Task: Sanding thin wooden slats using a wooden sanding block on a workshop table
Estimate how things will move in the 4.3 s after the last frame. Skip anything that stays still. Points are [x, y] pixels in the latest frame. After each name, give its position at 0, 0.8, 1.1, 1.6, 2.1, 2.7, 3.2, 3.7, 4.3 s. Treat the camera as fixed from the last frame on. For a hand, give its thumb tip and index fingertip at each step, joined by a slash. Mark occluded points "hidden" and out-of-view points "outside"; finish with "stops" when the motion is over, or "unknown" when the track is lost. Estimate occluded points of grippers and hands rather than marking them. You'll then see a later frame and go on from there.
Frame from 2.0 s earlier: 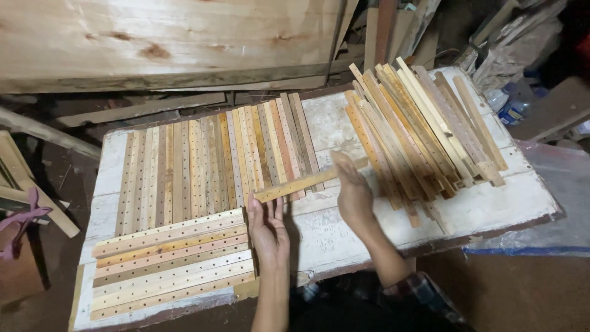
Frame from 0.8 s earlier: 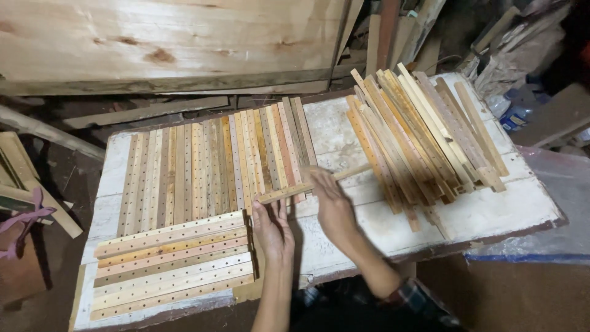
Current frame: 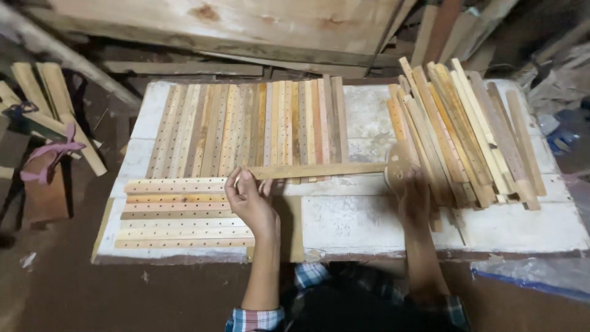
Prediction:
half-round tan sanding pad: [398, 170] [284, 187] [282, 185] [362, 192] [425, 205] [400, 190] [379, 161] [366, 176] [374, 153]
yellow drilled wooden slat: [318, 171] [204, 194] [203, 194] stops
pinkish drilled wooden slat: [398, 138] [398, 138] [398, 138] [398, 138] [403, 146] [390, 150] [380, 143] [372, 151] [354, 165]
left hand: [243, 174]/[238, 173] [132, 203]/[125, 195] [133, 202]/[123, 193] [237, 183]/[235, 173] [408, 204]/[416, 191] [382, 189]/[375, 177] [353, 178]/[351, 164] [346, 194]/[344, 181] [309, 173]/[301, 161]
right hand: [405, 169]/[407, 163] [295, 187]/[291, 174] [295, 186]/[290, 174] [371, 191]/[369, 187] [433, 205]/[427, 204] [413, 189]/[407, 182] [394, 164]/[389, 158] [376, 180]/[373, 174] [375, 169]/[376, 149]

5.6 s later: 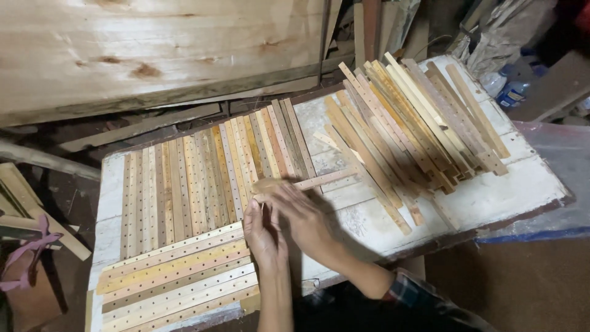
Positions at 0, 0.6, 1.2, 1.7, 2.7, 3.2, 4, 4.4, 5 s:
half-round tan sanding pad: [270, 187] [304, 176] [333, 167] [292, 179] [261, 190] [266, 192] [317, 175] [260, 197] [286, 187]
left hand: [254, 201]/[256, 197] [251, 205]/[253, 200] [254, 206]/[253, 201] [252, 207]/[251, 198] [255, 207]/[254, 199] [254, 208]/[253, 200] [256, 213]/[253, 202] stops
right hand: [282, 205]/[261, 195] [305, 190]/[293, 177] [330, 181]/[320, 164] [297, 196]/[281, 183] [265, 218]/[255, 201] [271, 219]/[259, 206] [327, 198]/[315, 183] [291, 208]/[276, 197] [294, 210]/[281, 198]

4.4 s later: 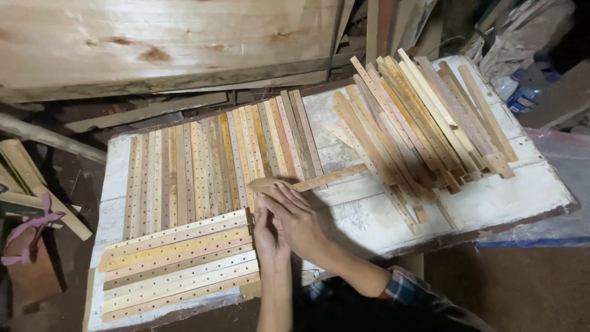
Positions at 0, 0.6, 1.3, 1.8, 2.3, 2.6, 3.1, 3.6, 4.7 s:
half-round tan sanding pad: [265, 185] [293, 177] [345, 164] [318, 171] [297, 179] [321, 167] [348, 160] [351, 160] [274, 186]
right hand: [296, 198]/[282, 186] [299, 199]/[287, 187] [343, 180]/[336, 165] [318, 190]/[308, 171] [312, 203]/[294, 188] [332, 190]/[313, 167] [348, 186]/[338, 158] [369, 195]/[338, 158] [284, 214]/[271, 201]

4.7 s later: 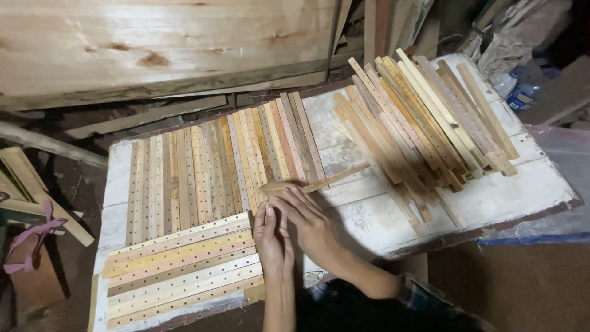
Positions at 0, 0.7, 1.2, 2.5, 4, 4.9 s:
half-round tan sanding pad: [277, 188] [339, 165] [352, 159] [353, 166] [345, 171] [336, 177]
pinkish drilled wooden slat: [317, 185] [316, 187] [307, 191] stops
left hand: [270, 209]/[267, 201] [269, 212]/[264, 206] [255, 216]/[249, 210] [251, 216]/[249, 206] [250, 219]/[245, 208] [260, 217]/[250, 206]
right hand: [287, 217]/[274, 204] [360, 197]/[334, 170] [366, 193]/[348, 162] [369, 196]/[340, 164] [368, 205]/[335, 168] [362, 204]/[331, 176]

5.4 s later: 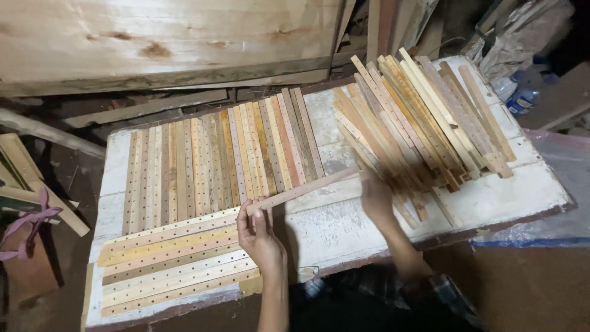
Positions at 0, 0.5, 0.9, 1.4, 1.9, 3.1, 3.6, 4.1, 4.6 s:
half-round tan sanding pad: [362, 166] [352, 183] [268, 224] [244, 232] [259, 229] [395, 217] [284, 180] [331, 158] [344, 154]
pinkish drilled wooden slat: [303, 190] [262, 217] [176, 257] stops
light brown drilled wooden slat: [378, 178] [378, 178] [378, 178] [378, 178] [378, 178] [350, 171] [309, 182] [318, 174] [306, 177]
left hand: [255, 213]/[248, 204] [203, 244]/[187, 243] [117, 279]/[100, 279] [116, 267]/[103, 265] [115, 266]/[89, 269] [361, 219]/[359, 207] [264, 204]/[250, 192] [265, 199]/[270, 188] [246, 198]/[254, 187]
right hand: [371, 184]/[354, 161] [361, 185]/[358, 181] [282, 222]/[273, 216] [259, 229]/[250, 230] [272, 224]/[265, 226] [407, 218]/[403, 208] [308, 199]/[291, 181] [338, 179]/[324, 163] [344, 173]/[338, 159]

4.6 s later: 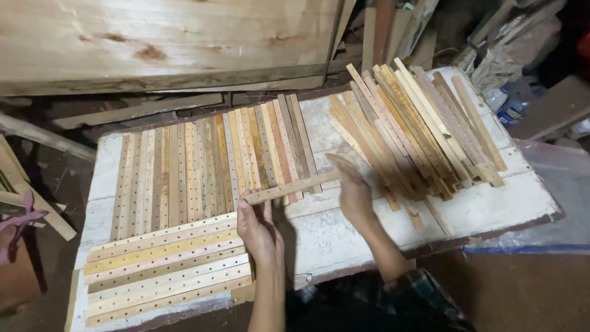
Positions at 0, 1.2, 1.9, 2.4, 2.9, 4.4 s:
half-round tan sanding pad: [339, 162] [255, 185] [250, 189] [266, 185] [330, 167] [269, 185]
right hand: [338, 181]/[333, 167] [273, 209]/[259, 194] [268, 211]/[252, 196] [295, 202]/[279, 188] [327, 185]/[318, 167] [294, 205]/[279, 191]

